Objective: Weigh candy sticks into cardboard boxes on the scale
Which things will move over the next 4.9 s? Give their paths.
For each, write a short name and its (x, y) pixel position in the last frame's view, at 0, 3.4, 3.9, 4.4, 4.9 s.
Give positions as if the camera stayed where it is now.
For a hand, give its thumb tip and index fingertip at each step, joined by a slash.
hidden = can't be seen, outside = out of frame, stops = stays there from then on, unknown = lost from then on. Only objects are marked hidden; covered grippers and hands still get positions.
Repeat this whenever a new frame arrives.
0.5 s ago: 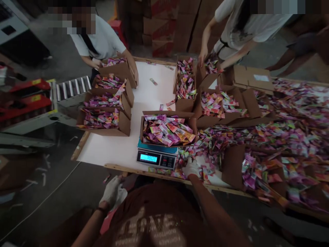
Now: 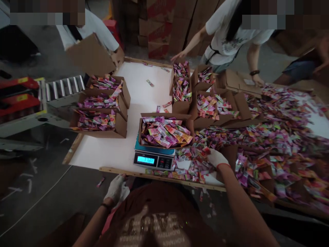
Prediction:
handful of wrapped candy sticks: hidden hidden (197, 153) (194, 116) hidden
left hand: (127, 173)/(126, 178) (121, 141)/(119, 142) (121, 162)/(121, 164) (118, 163)/(120, 167) (116, 166)/(117, 169)
right hand: (205, 156)/(204, 155) (190, 137)/(195, 134) (199, 157)/(196, 158) (190, 124)/(187, 121) (167, 130)/(163, 120)

